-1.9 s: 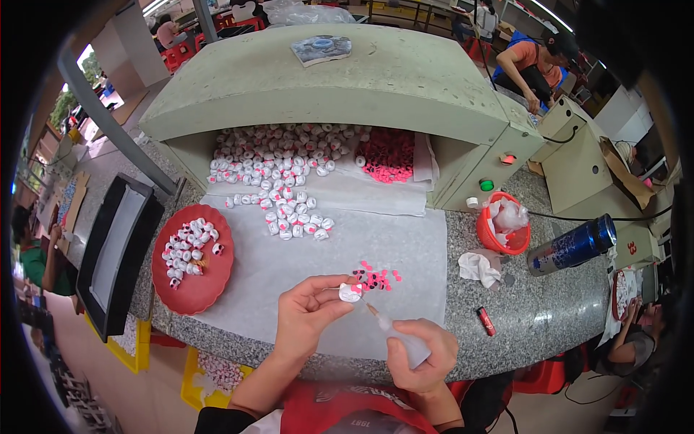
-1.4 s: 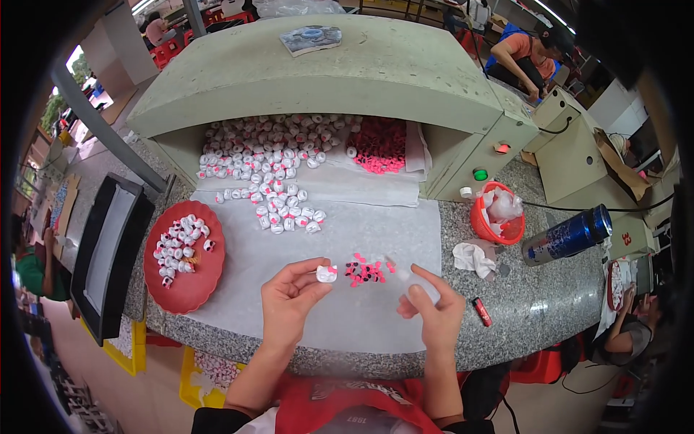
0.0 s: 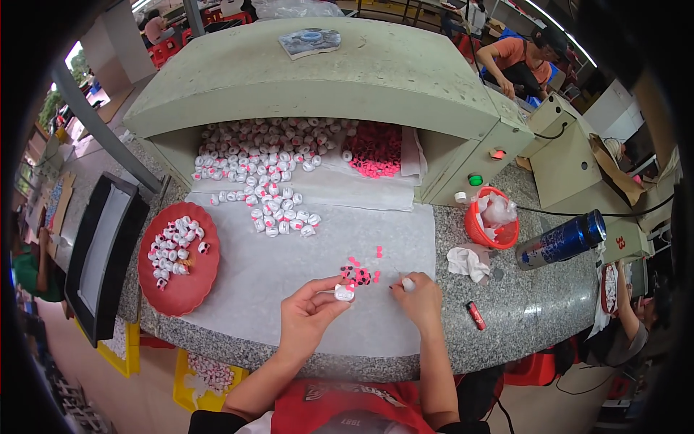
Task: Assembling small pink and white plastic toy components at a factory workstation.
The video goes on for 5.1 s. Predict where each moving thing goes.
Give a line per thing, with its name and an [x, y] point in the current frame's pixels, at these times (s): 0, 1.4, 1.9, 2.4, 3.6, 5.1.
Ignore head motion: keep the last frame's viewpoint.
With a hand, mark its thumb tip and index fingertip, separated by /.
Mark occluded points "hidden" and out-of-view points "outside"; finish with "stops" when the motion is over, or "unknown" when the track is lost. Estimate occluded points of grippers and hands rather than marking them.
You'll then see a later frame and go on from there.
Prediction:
translucent glue squeeze bottle: [409, 285] [389, 317] [387, 321] [392, 313] [396, 323] [369, 305]
white toy head with pink bow: [344, 292] [350, 307] [354, 312] [353, 303] [359, 306] [325, 302]
left hand: [345, 304]/[340, 279] [347, 313]/[348, 296] [346, 315]/[349, 299] [346, 308]/[348, 290] [349, 311]/[353, 291] [327, 301]/[331, 288]
right hand: [398, 285]/[403, 280] [359, 311]/[362, 299] [358, 314]/[362, 303] [361, 310]/[363, 296] [363, 311]/[365, 298] [339, 305]/[340, 293]

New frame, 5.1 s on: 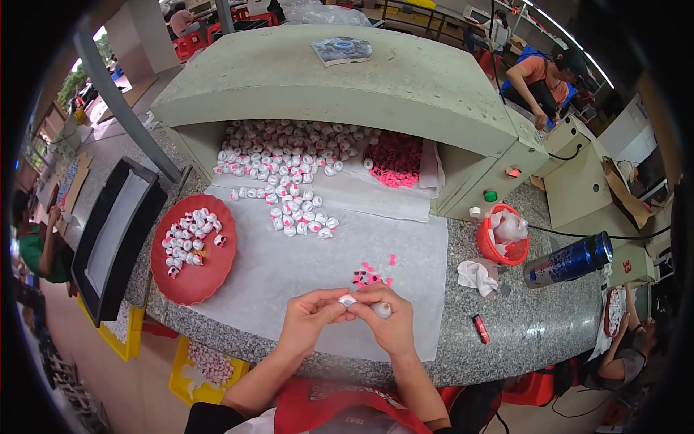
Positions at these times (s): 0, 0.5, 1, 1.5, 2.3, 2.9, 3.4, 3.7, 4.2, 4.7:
translucent glue squeeze bottle: [382, 310] [382, 311] [434, 322] [414, 347] [415, 347] [416, 349] [412, 336] [423, 271] [408, 310] [405, 313]
white toy head with pink bow: [347, 301] [260, 285] [196, 269] stops
white toy head with pink bow: [325, 233] [345, 260] [367, 290] [367, 297] [364, 295] [363, 299] [358, 293] [358, 292] [361, 291] [366, 298]
left hand: [342, 303]/[347, 290] [320, 240]/[323, 227] [363, 295]/[370, 278] [364, 309]/[363, 283] [359, 307]/[361, 282] [358, 311]/[359, 283] [352, 307]/[352, 280] [352, 303]/[352, 279] [358, 302]/[358, 279] [360, 309]/[364, 286]
right hand: [353, 307]/[355, 296] [362, 310]/[373, 299] [416, 323]/[430, 304] [399, 343]/[413, 329] [399, 342]/[410, 328] [400, 344]/[412, 330] [403, 331]/[411, 318] [411, 268]/[413, 257] [378, 305]/[378, 300] [374, 306]/[379, 297]

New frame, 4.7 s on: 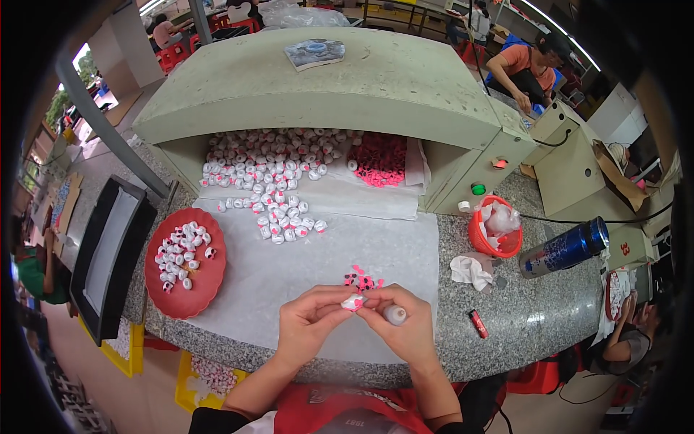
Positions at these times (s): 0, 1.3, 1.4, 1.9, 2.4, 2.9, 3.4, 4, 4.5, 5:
translucent glue squeeze bottle: [395, 315] [396, 321] [399, 319] [398, 315] [352, 300] [373, 308] [402, 339] [395, 340] stops
white toy head with pink bow: [352, 303] [361, 309] [363, 315] [361, 316] [318, 297] hidden hidden hidden hidden hidden
white toy head with pink bow: [321, 226] [321, 226] [321, 226] [321, 226] [321, 226] [329, 251] [341, 289] stops
left hand: [348, 313]/[351, 290] [352, 318]/[351, 292] [354, 329]/[356, 304] [353, 323]/[354, 307] [309, 306]/[306, 292] [315, 229]/[321, 214] [344, 299]/[340, 274] [348, 305]/[341, 281] [340, 304]/[337, 280] [339, 305]/[337, 278]
right hand: [362, 309]/[367, 300] [362, 318]/[366, 303] [365, 321]/[368, 306] [363, 320]/[366, 305] [322, 304]/[327, 294] [356, 308]/[366, 291] [387, 334]/[401, 314] [379, 334]/[390, 320] [379, 335]/[389, 320] unknown

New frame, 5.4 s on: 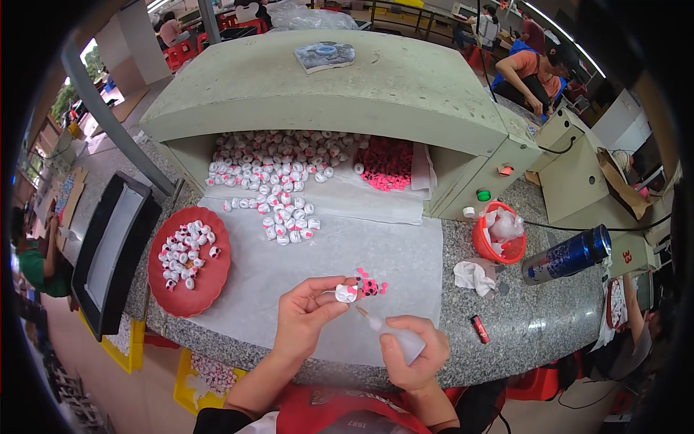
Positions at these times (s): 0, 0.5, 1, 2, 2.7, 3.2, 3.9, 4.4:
translucent glue squeeze bottle: [400, 341] [375, 269] [390, 318] [389, 317] [389, 311] [371, 304] [391, 299] [427, 327]
white toy head with pink bow: [345, 293] [308, 284] [339, 293] [350, 305] [356, 302] [336, 305] hidden hidden
white toy head with pink bow: [306, 233] [306, 233] [306, 233] [306, 233] [306, 233] [306, 233] [321, 250] [346, 294]
left hand: [342, 306]/[341, 279] [310, 295]/[304, 272] [339, 304]/[336, 281] [348, 311]/[351, 293] [346, 303]/[347, 281] [333, 314]/[332, 298] [318, 251]/[321, 240] [349, 305]/[352, 283]
right hand: [388, 334]/[396, 320] [369, 273]/[374, 264] [363, 313]/[364, 308] [359, 312]/[363, 301] [360, 307]/[366, 293] [342, 310]/[347, 302] [376, 305]/[384, 280] [409, 326]/[423, 306]

